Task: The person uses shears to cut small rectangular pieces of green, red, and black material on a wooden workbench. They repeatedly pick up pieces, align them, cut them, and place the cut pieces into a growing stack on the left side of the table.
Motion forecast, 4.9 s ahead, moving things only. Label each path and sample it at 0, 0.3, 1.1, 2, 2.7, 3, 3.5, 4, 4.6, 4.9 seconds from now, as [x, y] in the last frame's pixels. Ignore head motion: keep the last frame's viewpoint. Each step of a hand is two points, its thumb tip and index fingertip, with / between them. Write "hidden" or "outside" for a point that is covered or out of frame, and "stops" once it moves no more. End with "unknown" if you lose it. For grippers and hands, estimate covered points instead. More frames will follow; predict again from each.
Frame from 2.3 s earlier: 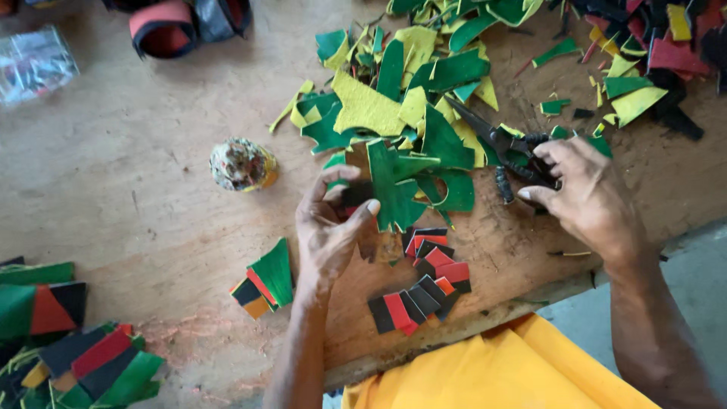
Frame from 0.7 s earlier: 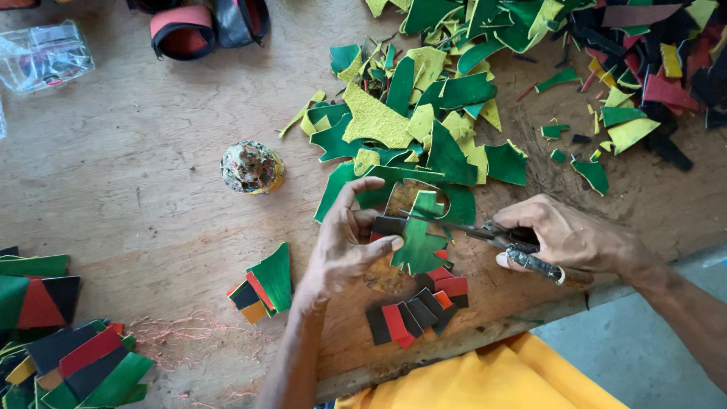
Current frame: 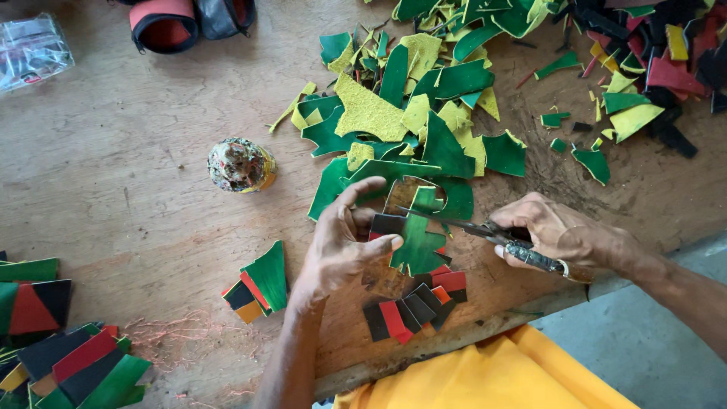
black metal shears: [500, 239] [503, 241] [488, 224] [486, 172] stops
brown rectangular plate: [398, 202] [398, 202] [398, 202] [398, 202] [398, 202] [398, 202] [398, 202] [398, 202] [361, 197] [345, 251]
notched green leather piece: [418, 235] [419, 238] [418, 242] [417, 219] [293, 295] [273, 277] stops
black and red leather patch: [386, 227] [387, 228] [387, 227] [353, 226] [262, 299] hidden hidden hidden hidden hidden
left hand: [399, 242]/[384, 182] [400, 241]/[394, 210] [400, 239]/[392, 214] [347, 225]/[338, 214] [247, 286]/[234, 279] [280, 295]/[230, 261] [271, 279]/[235, 253] [396, 296]/[366, 238] [347, 230]/[340, 200] [334, 282]/[321, 283]
right hand: [504, 255]/[508, 241] [506, 253]/[515, 240] [496, 238]/[506, 234] [420, 235]/[427, 208] [299, 289]/[261, 285] [305, 290]/[278, 262] [399, 207]/[376, 198] [437, 252]/[429, 216] [419, 324]/[404, 225] [420, 296]/[418, 217]

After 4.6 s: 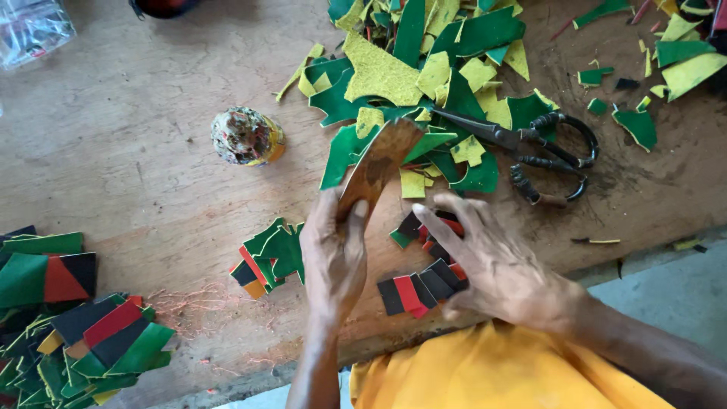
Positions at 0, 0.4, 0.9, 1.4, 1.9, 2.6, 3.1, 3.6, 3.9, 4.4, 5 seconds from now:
black metal shears: [517, 142] [517, 142] [517, 142] [517, 142] [517, 142] [517, 146] [518, 158] [509, 191] [490, 197] [486, 209] [479, 205]
brown rectangular plate: [377, 170] [362, 228] [354, 224] [356, 186] [392, 221] [408, 142] [418, 182] stops
red and black leather patch: [399, 294] [399, 294] [399, 294] [399, 281] [396, 216] [399, 164] [395, 165] [399, 163] [409, 136] [428, 128] [425, 129]
left hand: [362, 206]/[355, 174] [350, 259]/[336, 259] [341, 252]/[348, 234] [353, 221]/[339, 179] [392, 226]/[389, 196] [403, 169]/[377, 142] [345, 151]/[365, 148] [388, 170]/[376, 167] [401, 139]/[384, 124] [438, 147]/[434, 134] [433, 144]/[418, 108]
right hand: [437, 304]/[423, 201] [439, 276]/[440, 193] [422, 281]/[412, 232] [411, 291]/[396, 273] [401, 194]/[390, 174] [528, 190]/[551, 137] [553, 194]/[558, 161] [513, 231]/[520, 218] [479, 231]/[497, 230] [477, 246]/[470, 226] [461, 241]/[476, 228]

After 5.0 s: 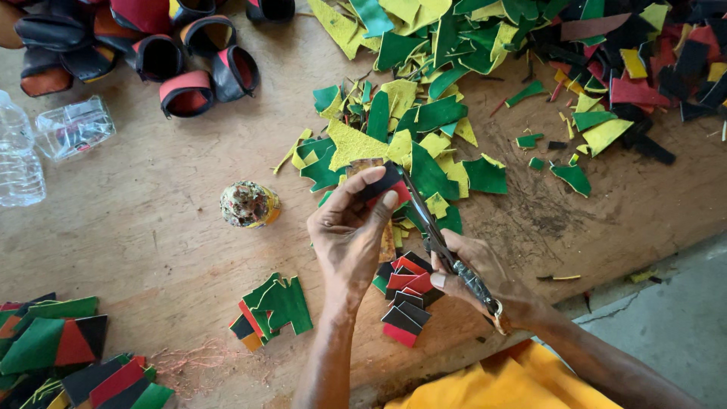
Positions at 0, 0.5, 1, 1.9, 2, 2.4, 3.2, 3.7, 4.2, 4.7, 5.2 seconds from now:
black metal shears: [445, 248] [441, 247] [442, 248] [483, 194] [485, 197] [488, 205] stops
brown rectangular plate: [384, 227] [384, 227] [384, 227] [384, 227] [384, 227] [384, 227] [366, 208] [380, 206] [379, 212] [381, 215] [376, 219]
red and black leather patch: [387, 186] [388, 184] [390, 185] [377, 208] [372, 213] [371, 214] [367, 216] [374, 209] [372, 209] [373, 213] [368, 216]
left hand: [394, 197]/[381, 171] [395, 194]/[383, 168] [398, 195]/[385, 169] [375, 227]/[381, 217] [364, 244]/[379, 221] [365, 217]/[346, 200] [368, 220]/[358, 198] [335, 206]/[358, 199] [362, 217]/[358, 203] [320, 208]/[356, 204] [366, 219]/[362, 206]
right hand: [431, 279]/[444, 267] [429, 269]/[445, 267] [434, 261]/[448, 263] [492, 229]/[516, 212] [498, 229]/[519, 217] [433, 224]/[430, 206] [387, 220]/[397, 185] [386, 207]/[394, 192] [395, 197]/[387, 198] [381, 216]/[385, 191] [379, 220]/[380, 198]

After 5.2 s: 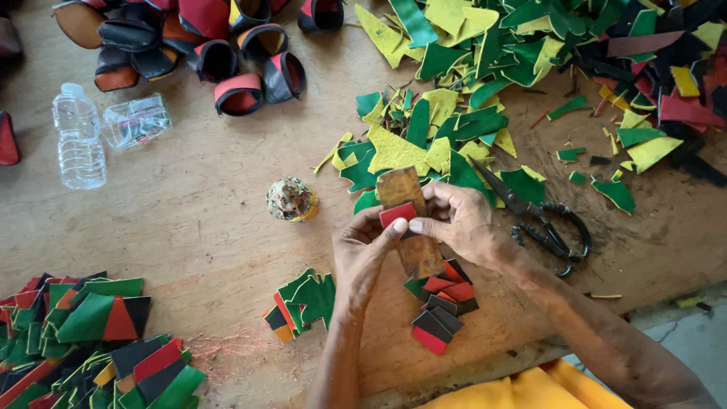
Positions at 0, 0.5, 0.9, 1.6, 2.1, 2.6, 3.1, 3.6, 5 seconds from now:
brown rectangular plate: [409, 223] [385, 227] [344, 245] [345, 252] [376, 213] [379, 214] [378, 214] [384, 217] [387, 216]
red and black leather patch: [400, 220] [376, 226] [348, 253] [342, 248] [369, 215] [370, 216] [370, 215] [374, 219] [377, 219]
triangular green leather scrap: [434, 193] [434, 193] [434, 193] [434, 193] [442, 174] [469, 158] [463, 180] [451, 189] [451, 189]
long green leather strip: [418, 123] [418, 123] [418, 123] [418, 123] [418, 123] [418, 123] [418, 123] [418, 123] [473, 204]
left hand: [398, 223]/[394, 210] [375, 228]/[367, 219] [337, 252]/[333, 232] [335, 251]/[333, 231] [369, 215]/[363, 201] [370, 215]/[361, 199] [372, 215]/[363, 198] [376, 219]/[367, 201] [379, 216]/[370, 202]
right hand: [412, 224]/[413, 204] [515, 167]/[508, 147] [479, 204]/[484, 175] [424, 208]/[418, 171] [467, 199]/[467, 165] [489, 183]/[491, 156] [484, 199]/[477, 174] [434, 190]/[437, 162] [476, 193]/[472, 166]

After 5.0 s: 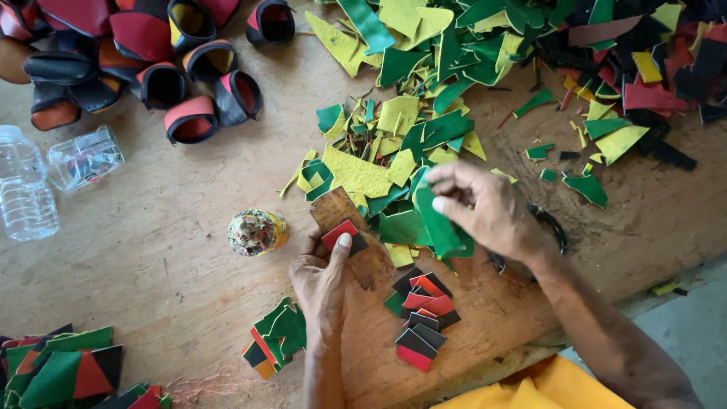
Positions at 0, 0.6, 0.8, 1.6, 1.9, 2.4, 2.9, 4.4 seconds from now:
brown rectangular plate: [352, 239] [352, 239] [351, 240] [336, 246] [336, 246] [337, 245] [341, 245] [332, 245]
red and black leather patch: [344, 240] [345, 240] [344, 242] [326, 247] [327, 247] [328, 246] [331, 245] [324, 247]
long green leather strip: [437, 216] [413, 215] [423, 216] [416, 211] [407, 182] [342, 154] stops
left hand: [345, 237]/[336, 223] [347, 238]/[337, 223] [346, 240]/[334, 224] [327, 242]/[318, 229] [328, 243]/[317, 232] [328, 244]/[317, 232] [334, 241]/[325, 228] [323, 245]/[311, 234]
right hand: [439, 205]/[431, 178] [419, 202]/[416, 185] [424, 201]/[419, 186] [439, 250]/[426, 182] [412, 202]/[408, 168] [383, 207]/[378, 191] [407, 226]/[395, 184] [392, 242]/[397, 220]

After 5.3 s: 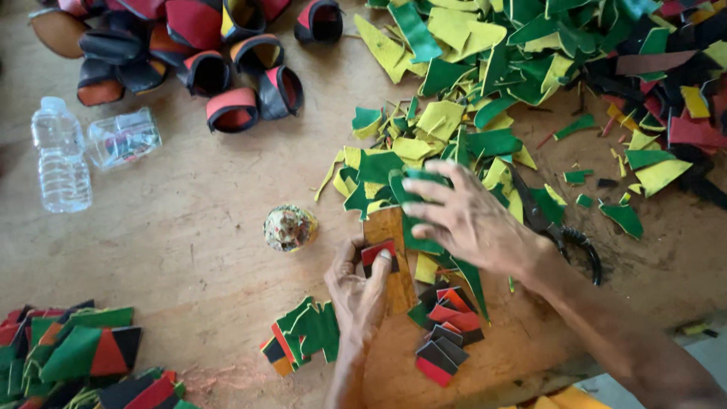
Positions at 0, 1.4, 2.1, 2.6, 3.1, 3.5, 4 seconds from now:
brown rectangular plate: [390, 259] [363, 255] [371, 254] [398, 247] [457, 200] [414, 218] [393, 234]
red and black leather patch: [379, 258] [354, 256] [361, 254] [389, 246] [446, 195] [401, 214] [384, 233]
wide pointed green leather scrap: hidden [405, 208] [442, 220] [451, 222] stops
left hand: [384, 252]/[380, 242] [354, 250]/[342, 242] [362, 246]/[353, 237] [391, 239]/[385, 229] [452, 188]/[447, 176] [403, 208]/[392, 199] [385, 228]/[375, 214]
right hand: [413, 234]/[410, 208] [438, 176]/[441, 163] [499, 232]/[495, 216] [539, 187]/[541, 160] [485, 158]/[498, 126] [474, 225]/[468, 179] [467, 203]/[439, 165]

